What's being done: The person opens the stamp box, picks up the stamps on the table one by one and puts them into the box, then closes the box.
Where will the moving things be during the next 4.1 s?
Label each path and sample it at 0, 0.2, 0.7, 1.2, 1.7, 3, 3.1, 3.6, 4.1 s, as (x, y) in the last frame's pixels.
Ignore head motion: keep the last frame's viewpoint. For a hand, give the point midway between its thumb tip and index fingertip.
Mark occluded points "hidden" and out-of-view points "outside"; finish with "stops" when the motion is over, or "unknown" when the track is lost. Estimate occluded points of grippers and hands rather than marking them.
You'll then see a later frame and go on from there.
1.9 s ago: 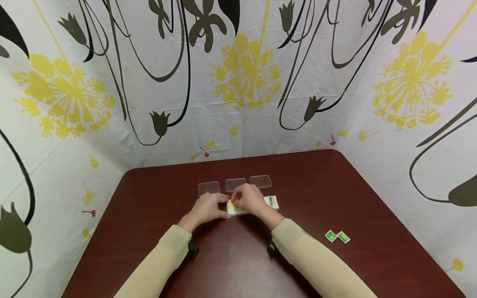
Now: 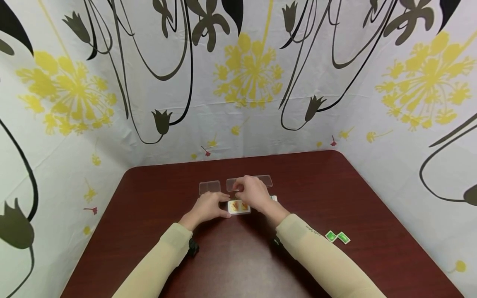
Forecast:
left hand: (236, 207) (236, 207) (233, 204) (225, 208) (213, 211) stops
right hand: (239, 192) (243, 191) (262, 190) (287, 206) (316, 222) (331, 239) (331, 239) (335, 240) (337, 239)

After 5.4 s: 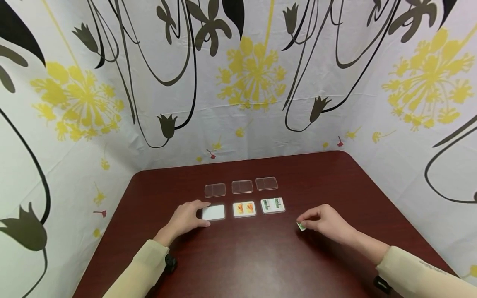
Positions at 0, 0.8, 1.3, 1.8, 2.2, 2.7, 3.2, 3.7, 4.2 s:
green stamp: (301, 225) (260, 206) (238, 203) (224, 205) (218, 209) stops
right hand: (304, 223) (262, 204) (240, 201) (225, 201) (220, 206) (221, 208) (221, 208) (221, 205) (240, 207)

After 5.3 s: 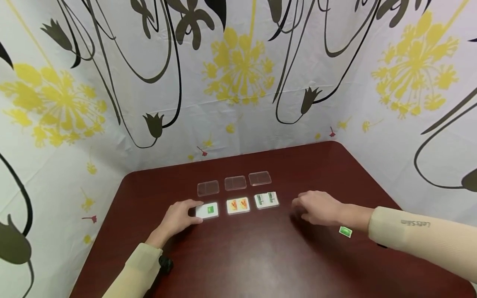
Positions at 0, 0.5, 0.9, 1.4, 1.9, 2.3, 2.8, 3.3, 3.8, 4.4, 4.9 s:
green stamp: (345, 232) (345, 232) (345, 232) (343, 230) (341, 229) (337, 224) (335, 225) (323, 213) (303, 199) (280, 189) (264, 190)
right hand: (303, 213) (342, 218) (352, 228) (351, 232) (346, 230) (346, 224) (340, 223) (328, 212) (307, 199) (284, 190) (269, 193)

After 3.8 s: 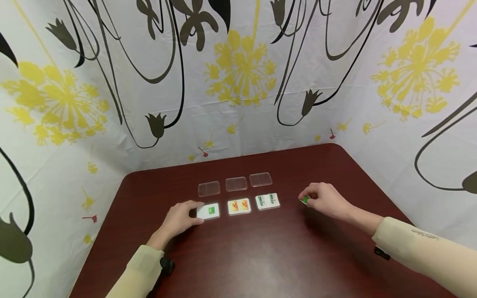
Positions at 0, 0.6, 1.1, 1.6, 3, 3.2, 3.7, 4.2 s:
green stamp: (305, 199) (282, 190) (266, 191) (251, 190) (203, 205) (203, 208) (202, 211) (201, 212)
right hand: (309, 201) (286, 191) (271, 193) (255, 191) (205, 202) (205, 206) stops

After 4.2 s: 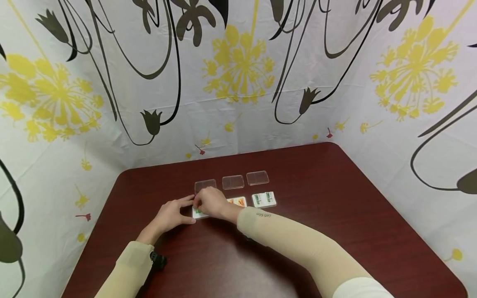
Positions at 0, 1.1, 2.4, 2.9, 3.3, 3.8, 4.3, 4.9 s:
clear plastic box lid: (205, 185) (205, 185) (205, 185) (205, 187) (206, 187) (205, 188) (204, 189) (203, 196)
left hand: (201, 209) (201, 209) (200, 183) (201, 186) (202, 188) (202, 189) (200, 189) (199, 199)
right hand: (201, 207) (200, 201) (213, 182) (216, 185) (216, 186) (216, 187) (215, 189) (216, 197)

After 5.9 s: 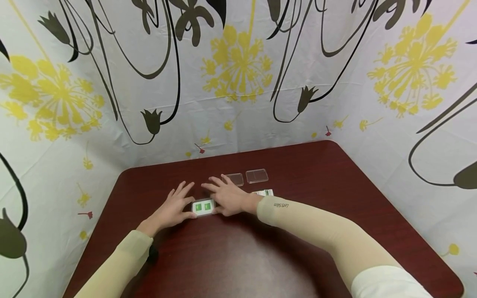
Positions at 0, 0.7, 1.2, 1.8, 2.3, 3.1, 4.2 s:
left hand: (201, 209) (201, 211) (201, 210) (202, 210) (201, 209) (201, 205) (221, 177)
right hand: (217, 207) (217, 208) (218, 210) (218, 211) (218, 210) (213, 205) (240, 178)

